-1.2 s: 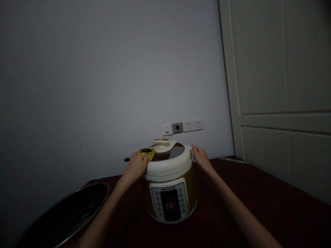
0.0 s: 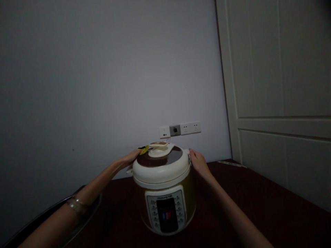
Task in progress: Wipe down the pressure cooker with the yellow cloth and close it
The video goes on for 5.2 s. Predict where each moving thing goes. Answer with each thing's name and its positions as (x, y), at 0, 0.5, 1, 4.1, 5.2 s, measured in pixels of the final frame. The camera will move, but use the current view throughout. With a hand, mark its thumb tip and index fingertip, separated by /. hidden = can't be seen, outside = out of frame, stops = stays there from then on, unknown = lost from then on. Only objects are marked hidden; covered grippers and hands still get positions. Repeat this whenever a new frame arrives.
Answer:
yellow and dark gray cloth: (143, 149) (139, 158) hidden hidden (159, 168)
left hand: (146, 151)/(150, 155) (138, 158)/(140, 156) unknown
right hand: (190, 150)/(187, 156) (189, 150)/(186, 157) (189, 150)/(186, 157) (191, 152)/(187, 150) (179, 157)/(177, 146)

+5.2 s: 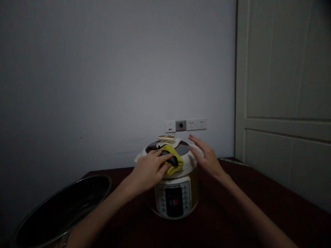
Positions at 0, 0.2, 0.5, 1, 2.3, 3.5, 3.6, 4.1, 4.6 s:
yellow and dark gray cloth: (170, 158) (176, 158) (181, 155) (197, 143) (192, 164) (175, 132) (175, 133) (178, 146) (146, 157)
left hand: (169, 163)/(174, 154) (174, 154)/(179, 147) (148, 143)/(150, 137) (148, 150)/(150, 150) (147, 150)/(149, 148) (147, 151)/(147, 148) (147, 151)/(147, 148) (147, 150)/(148, 147) (135, 153)/(137, 149)
right hand: (190, 150)/(187, 140) (177, 167)/(171, 145) (192, 162)/(182, 152) (200, 147)/(197, 147) (190, 176)/(187, 161) (175, 135)/(174, 138) (175, 135)/(174, 138) (178, 153)/(172, 151) (139, 172)/(140, 170)

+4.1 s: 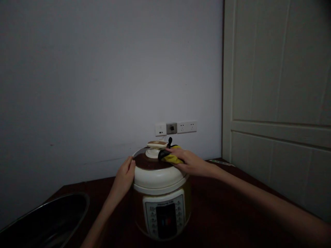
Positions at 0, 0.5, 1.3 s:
yellow and dark gray cloth: (170, 155) (133, 172) (162, 177)
left hand: (135, 161)/(136, 156) (120, 163)/(123, 158) (122, 166)/(125, 159)
right hand: (170, 163)/(163, 161) (124, 194)/(125, 188) (165, 188)/(154, 178)

